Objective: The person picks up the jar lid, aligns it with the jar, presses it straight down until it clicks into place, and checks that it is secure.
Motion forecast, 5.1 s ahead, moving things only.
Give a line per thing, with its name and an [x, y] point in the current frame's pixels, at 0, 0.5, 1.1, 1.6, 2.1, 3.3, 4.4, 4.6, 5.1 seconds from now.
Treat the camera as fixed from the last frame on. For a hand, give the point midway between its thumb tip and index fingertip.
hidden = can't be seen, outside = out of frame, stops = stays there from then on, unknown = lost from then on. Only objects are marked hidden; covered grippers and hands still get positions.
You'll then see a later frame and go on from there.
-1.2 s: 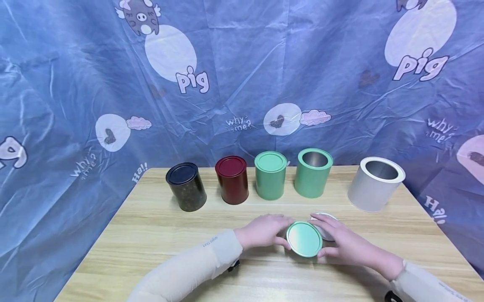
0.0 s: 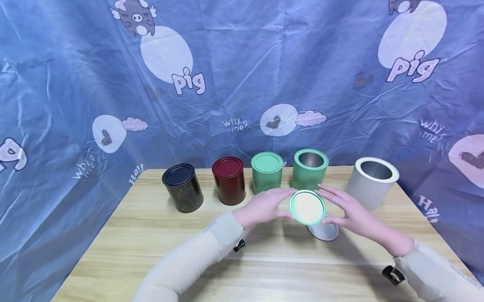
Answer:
green jar lid: [308, 207] [309, 194] [311, 182] [313, 174] [315, 165] [313, 152] [312, 154] stops
left hand: [303, 206] [304, 193] [307, 180] [309, 173] [312, 163] [311, 152] [311, 155] stops
right hand: [325, 211] [327, 197] [329, 183] [332, 177] [334, 165] [330, 152] [328, 154] stops

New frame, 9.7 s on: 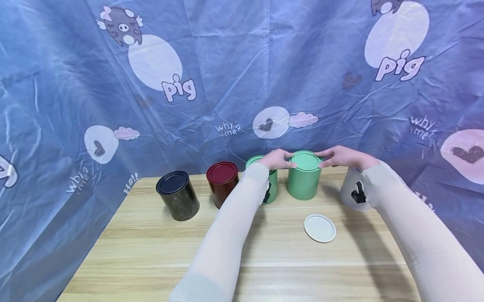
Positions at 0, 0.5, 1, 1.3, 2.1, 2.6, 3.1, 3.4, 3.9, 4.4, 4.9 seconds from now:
left hand: [302, 160] [303, 160] [305, 159] [307, 159] [316, 177] [319, 194] [319, 208] unknown
right hand: [321, 161] [322, 161] [324, 158] [328, 159] [338, 180] [342, 196] [340, 211] [338, 220] [336, 228] stops

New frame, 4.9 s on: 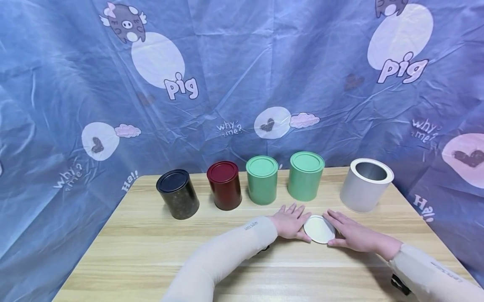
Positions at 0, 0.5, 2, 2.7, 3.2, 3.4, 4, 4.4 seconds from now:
white jar lid: [319, 229] [319, 229] [319, 230] [319, 228] [319, 226] [320, 224] [326, 219] [331, 211]
left hand: [319, 229] [318, 229] [317, 231] [317, 231] [317, 232] [318, 229] [325, 221] [331, 212]
right hand: [333, 232] [332, 233] [332, 234] [332, 233] [331, 232] [332, 231] [339, 223] [346, 216]

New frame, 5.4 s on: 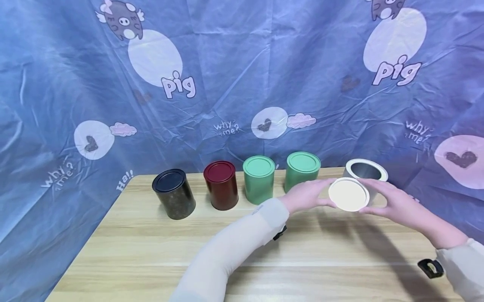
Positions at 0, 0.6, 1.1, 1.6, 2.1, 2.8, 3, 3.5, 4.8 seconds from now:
white jar lid: [349, 194] [358, 175] [364, 168] [369, 166] [369, 166] [371, 166] [372, 166] [368, 168] [367, 170]
left hand: [346, 193] [355, 174] [361, 167] [365, 165] [366, 164] unknown
right hand: [367, 199] [378, 178] [384, 169] [388, 168] [388, 168] [390, 168] [390, 168] [386, 170] [385, 171]

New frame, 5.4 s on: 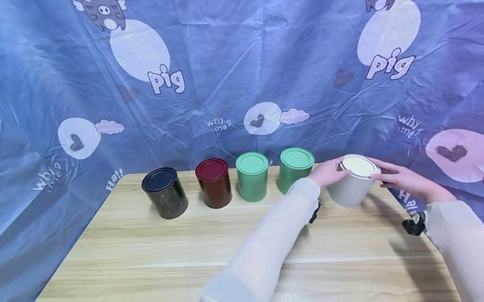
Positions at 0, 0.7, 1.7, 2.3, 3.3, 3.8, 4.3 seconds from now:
left hand: [358, 163] [357, 164] [357, 164] [356, 165] [357, 165] [358, 156] [334, 152]
right hand: [378, 166] [377, 167] [378, 167] [377, 166] [377, 167] [380, 161] [377, 153]

